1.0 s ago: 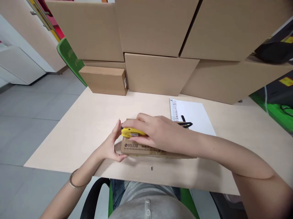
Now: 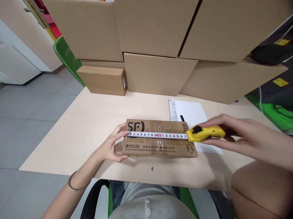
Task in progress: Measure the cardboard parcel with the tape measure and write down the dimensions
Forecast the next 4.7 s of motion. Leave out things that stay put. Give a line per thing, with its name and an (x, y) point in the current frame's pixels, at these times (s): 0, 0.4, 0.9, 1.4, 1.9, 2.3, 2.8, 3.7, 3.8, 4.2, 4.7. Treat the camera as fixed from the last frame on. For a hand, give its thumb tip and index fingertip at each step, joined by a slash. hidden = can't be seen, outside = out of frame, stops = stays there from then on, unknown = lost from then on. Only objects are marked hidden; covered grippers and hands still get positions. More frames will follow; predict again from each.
SF cardboard parcel with yellow tape: (159, 139) (157, 142) (157, 150) (155, 144) stops
yellow tape measure: (161, 131) (132, 131) (156, 149) (152, 145) stops
black pen: (182, 119) (182, 119) (182, 119) (187, 129) (185, 125) (200, 130) (197, 131) (199, 129) (194, 127) (190, 125) (190, 126)
left hand: (128, 157)/(128, 132) (128, 159)/(121, 123) (130, 132)/(134, 124) (130, 128)/(131, 128) (130, 128)/(132, 128) (128, 130)/(135, 122) (128, 130)/(136, 122) stops

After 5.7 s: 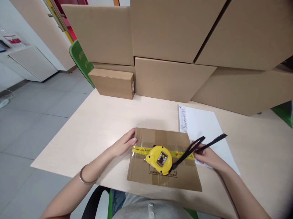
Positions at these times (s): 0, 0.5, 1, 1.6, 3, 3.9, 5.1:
yellow tape measure: (160, 159) (160, 159) (160, 159) (158, 160) (212, 161) (199, 203) (193, 167)
black pen: (211, 144) (204, 137) (195, 134) (202, 145) stops
left hand: (136, 139)/(144, 129) (136, 139)/(145, 128) (137, 138)/(143, 125) (135, 138)/(147, 136) (137, 145)/(146, 138) (164, 194)/(173, 172) outside/(195, 203)
right hand: (188, 154)/(193, 152) (188, 150)/(192, 153) (193, 143)/(203, 151) (153, 169)/(160, 148) (205, 166)/(202, 149) (201, 202)/(195, 214) (196, 166)/(186, 169)

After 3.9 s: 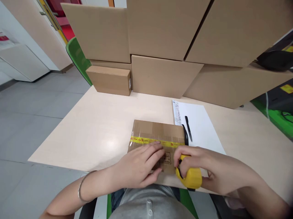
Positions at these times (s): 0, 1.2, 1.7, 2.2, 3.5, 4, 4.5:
SF cardboard parcel with yellow tape: (158, 146) (158, 146) (160, 141) (163, 136) (165, 140) stops
yellow tape measure: (189, 173) (184, 148) (196, 142) (253, 150) hidden hidden (188, 132)
left hand: (160, 170)/(167, 152) (169, 194)/(186, 176) unknown
right hand: (191, 173)/(185, 180) (187, 146)/(178, 149) (195, 148)/(195, 140) (244, 157)/(234, 140) unknown

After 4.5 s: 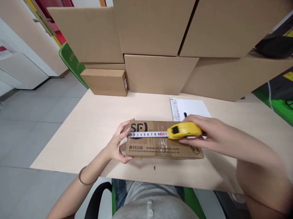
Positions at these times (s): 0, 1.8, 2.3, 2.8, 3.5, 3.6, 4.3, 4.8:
SF cardboard parcel with yellow tape: (163, 140) hidden hidden (160, 145) stops
yellow tape measure: (185, 130) (163, 146) stops
black pen: (185, 115) (190, 139) (202, 122) (194, 103) (197, 104) (196, 104) (193, 103) (198, 107)
white sheet of paper: (192, 111) (196, 133) (191, 129) stops
right hand: (180, 140)/(182, 134) (189, 136)/(191, 139) (197, 115)/(202, 122) (175, 105)/(182, 105) (175, 106)/(174, 103) stops

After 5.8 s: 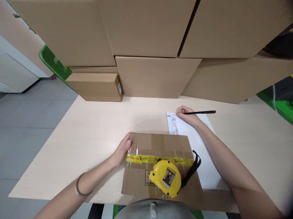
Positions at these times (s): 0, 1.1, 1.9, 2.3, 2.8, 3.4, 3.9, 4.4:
yellow tape measure: (166, 178) (166, 178) (136, 156) (168, 156) (145, 160) (216, 161) (213, 159) (155, 166)
black pen: (199, 113) (177, 134) stops
left hand: (130, 139)/(139, 135) (131, 139)/(140, 139) (125, 145)/(139, 139) (125, 144)/(139, 139) (129, 155)/(140, 139) (131, 155)/(141, 139) (131, 154)/(141, 139) (120, 143)/(141, 140)
right hand: (174, 111)/(173, 110) (179, 159)/(176, 143) (135, 161)/(126, 145) (169, 163)/(163, 142) (151, 164)/(136, 151) (221, 167)/(209, 148) (205, 164)/(203, 150) (162, 162)/(149, 160)

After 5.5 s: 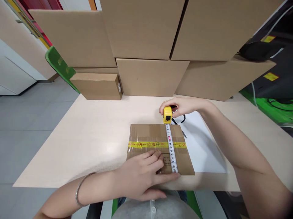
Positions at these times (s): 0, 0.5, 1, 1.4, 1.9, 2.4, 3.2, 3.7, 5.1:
SF cardboard parcel with yellow tape: (159, 148) (159, 148) (158, 148) (172, 167) (168, 169) (160, 132) (163, 138) (163, 138) (156, 144)
yellow tape measure: (168, 114) (177, 162) (196, 135) (207, 133) (234, 131) (216, 102) (192, 130) hidden (158, 143)
left hand: (168, 200)/(178, 175) (160, 187)/(164, 188) (131, 129)/(136, 129) (146, 144)/(146, 130) (142, 139)/(146, 130) (135, 145)/(134, 125) (135, 158)/(137, 133) (135, 158)/(135, 130) (130, 128)/(135, 123)
right hand: (174, 115)/(163, 116) (186, 164)/(175, 171) (197, 137)/(195, 136) (207, 137)/(200, 131) (239, 136)/(224, 126) (207, 108)/(217, 86) (195, 138)/(185, 127) unknown

